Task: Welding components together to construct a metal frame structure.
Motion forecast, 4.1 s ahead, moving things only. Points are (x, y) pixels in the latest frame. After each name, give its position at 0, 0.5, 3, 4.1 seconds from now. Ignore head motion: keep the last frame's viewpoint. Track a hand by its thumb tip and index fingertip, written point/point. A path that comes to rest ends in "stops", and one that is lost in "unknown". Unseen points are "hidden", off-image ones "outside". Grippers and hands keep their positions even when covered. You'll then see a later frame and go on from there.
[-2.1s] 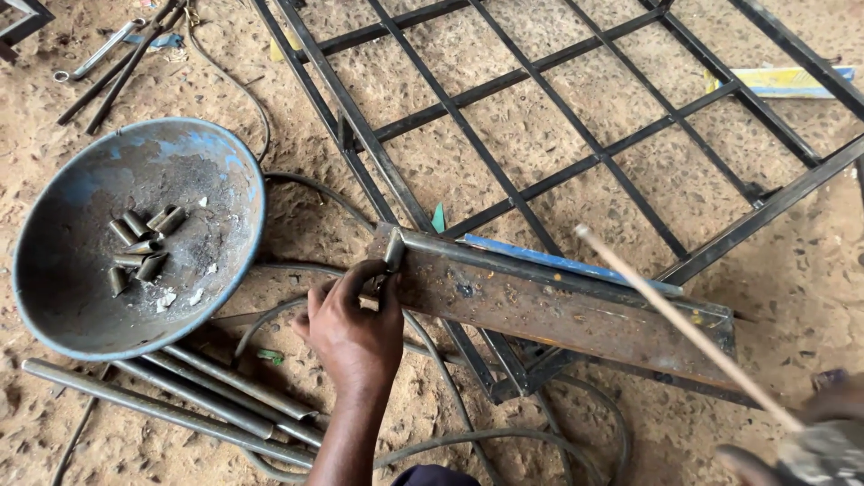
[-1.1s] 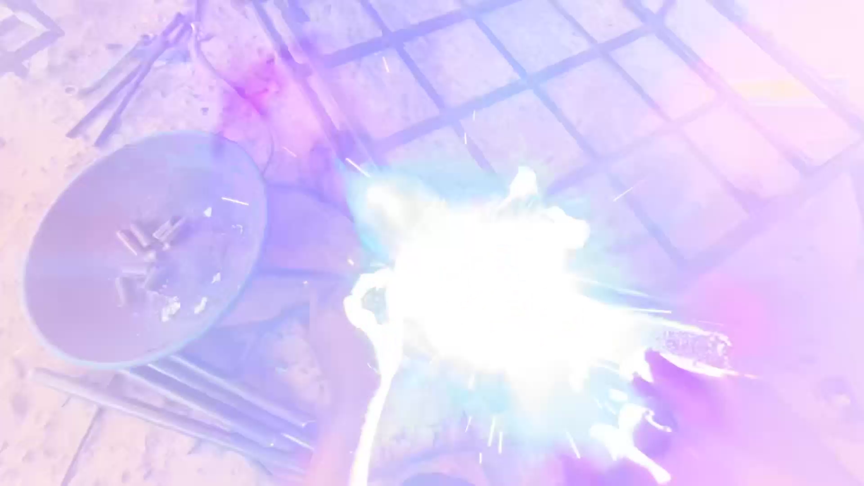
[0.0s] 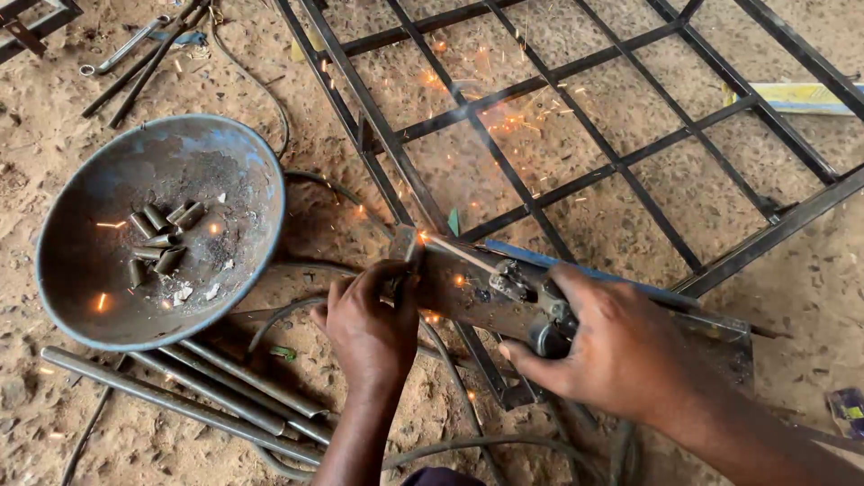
welding electrode holder with rod: (537, 305) (535, 306) outside outside
short steel tube piece: (413, 252) hidden (438, 235) (438, 235)
left hand: (410, 282)/(406, 270) (418, 299)/(402, 270) (326, 277)/(315, 266) (690, 345)/(658, 353)
right hand: (506, 350)/(528, 285) (510, 351)/(549, 300) outside outside

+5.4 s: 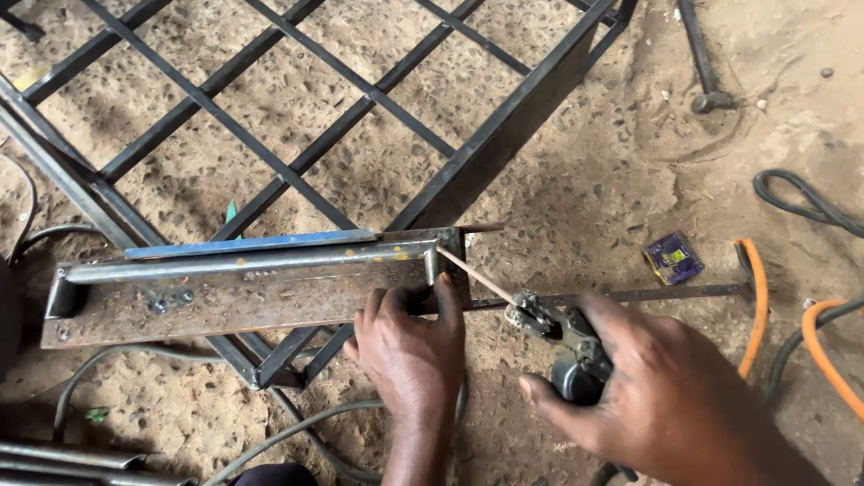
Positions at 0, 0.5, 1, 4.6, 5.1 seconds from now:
long steel pipe: (250, 262) (250, 262) (250, 262) outside outside
short steel tube piece: (58, 296) (58, 296) (58, 296) outside outside
left hand: (440, 284)/(420, 302) (441, 285)/(421, 294) (453, 285)/(420, 291) outside outside
right hand: (530, 392)/(563, 329) (526, 386)/(560, 322) (524, 379)/(576, 313) unknown

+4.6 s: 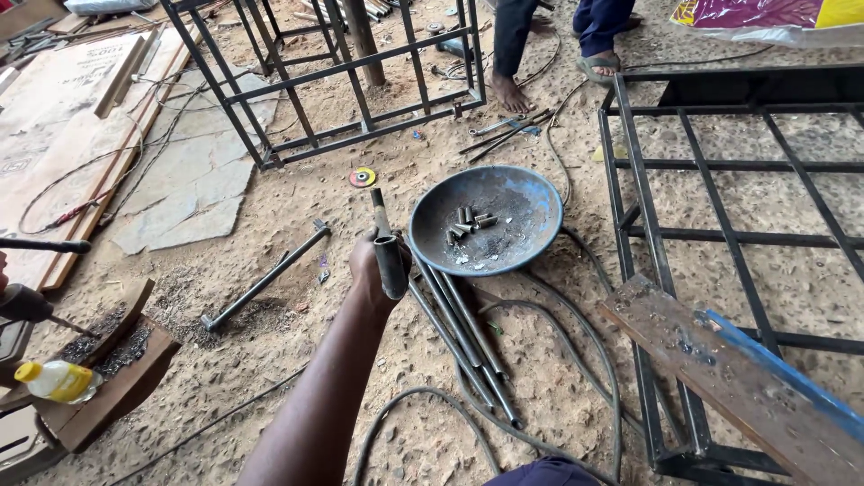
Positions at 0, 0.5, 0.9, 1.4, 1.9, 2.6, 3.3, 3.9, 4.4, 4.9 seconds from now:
long steel pipe: (382, 227) (390, 227) (440, 257) (551, 309) (621, 249) (685, 217) (584, 228) (594, 227) (598, 238) (590, 239)
short steel tube piece: hidden hidden (618, 341) (727, 460) (752, 435) (809, 421) (765, 412) stops
left hand: (375, 234)/(388, 233) (385, 234)/(397, 233) (450, 260)/(457, 256) (592, 341)/(570, 317) (659, 283)/(640, 258) (729, 254)/(713, 232) (643, 283)/(630, 254) (652, 288)/(640, 262) (650, 282)/(638, 255) (644, 285)/(630, 256)

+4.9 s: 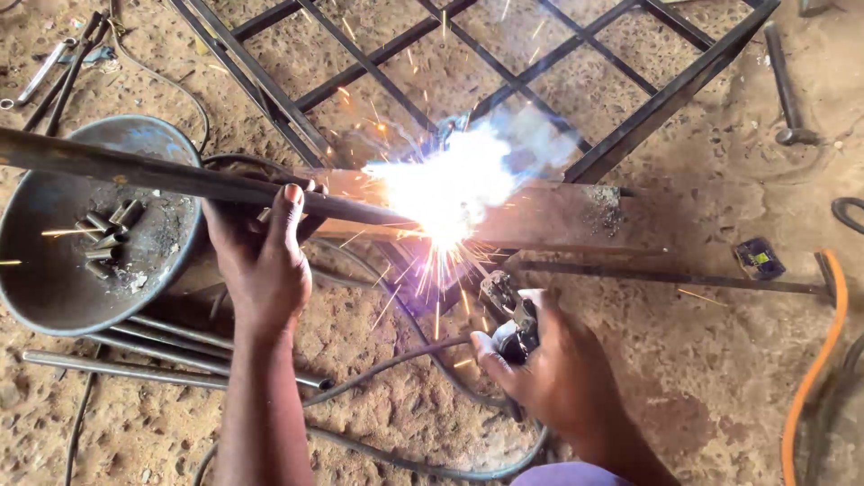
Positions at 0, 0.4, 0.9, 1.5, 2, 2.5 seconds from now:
long steel pipe: (209, 185) (211, 189) (207, 195) (208, 208) (208, 211) (217, 215)
left hand: (290, 193)/(254, 174) (283, 192)/(242, 168) (285, 197)/(245, 177) (275, 204)/(215, 186) (281, 203)/(225, 184) (278, 208)/(224, 194)
right hand: (480, 349)/(521, 290) (481, 344)/(519, 302) stops

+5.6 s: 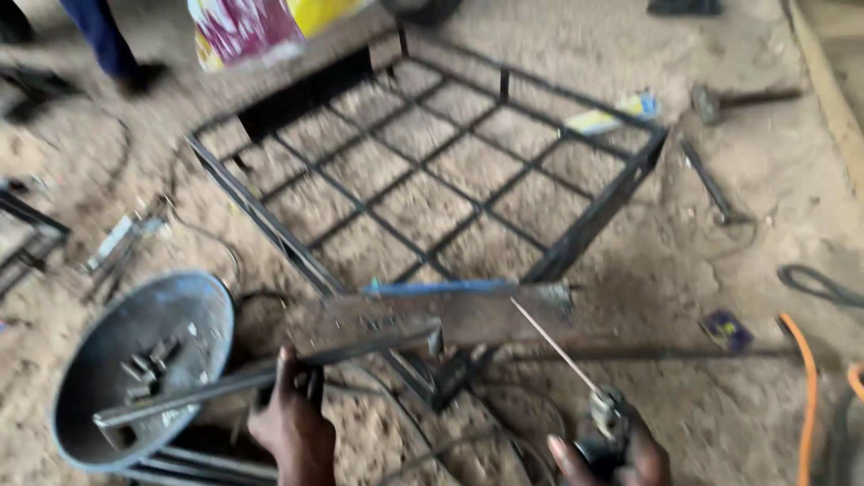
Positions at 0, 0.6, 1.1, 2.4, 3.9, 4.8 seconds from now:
welding electrode holder with rod: (605, 435) (501, 405) (490, 392) (492, 393) (491, 404) (489, 405)
long steel pipe: (277, 374) (290, 389) (291, 389) (296, 393) stops
short steel tube piece: (117, 435) (163, 473) (166, 475) (177, 476) stops
left hand: (283, 355)/(281, 359) (294, 371)/(285, 383) (296, 370)/(283, 408) (296, 375)/(299, 414) (296, 375)/(297, 387) (300, 377)/(294, 404)
right hand: (561, 444)/(593, 405) (474, 424)/(494, 397) (468, 413)/(485, 385) (464, 414)/(493, 389) (467, 418)/(489, 390) (463, 419)/(483, 390)

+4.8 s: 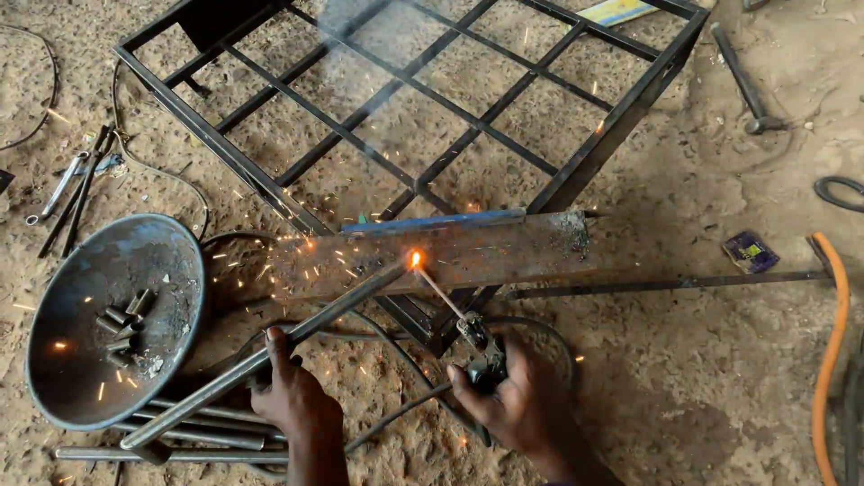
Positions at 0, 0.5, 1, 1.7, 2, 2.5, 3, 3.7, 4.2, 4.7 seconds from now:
welding electrode holder with rod: (483, 355) (512, 362) (578, 392) (521, 376) (496, 368) (475, 357) (471, 356) (470, 359) (472, 358) (465, 366)
long steel pipe: (273, 352) (270, 354) (236, 359) (233, 376) (240, 379) (251, 382) (248, 385) (248, 391) stops
short steel tube piece: (150, 451) (102, 462) (34, 478) outside outside outside outside outside outside outside
short steel tube piece: (421, 278) (428, 283) (435, 290) (414, 294) (414, 283) (417, 287) (418, 289) (420, 291) hidden hidden
left hand: (271, 333)/(270, 358) (274, 349)/(274, 342) (255, 332)/(245, 338) (247, 353)/(220, 369) (250, 355)/(224, 379) (256, 364)/(235, 385) (257, 362)/(234, 394) (257, 366)/(233, 404) (279, 372)/(255, 374) (280, 363)/(255, 376)
right hand: (454, 373)/(476, 339) (478, 372)/(498, 346) (539, 405)/(561, 394) (490, 399)/(509, 347) (462, 396)/(483, 358) (446, 382)/(472, 340) (444, 379)/(471, 350) (444, 384)/(469, 341) (447, 385)/(472, 343) (440, 380)/(464, 351)

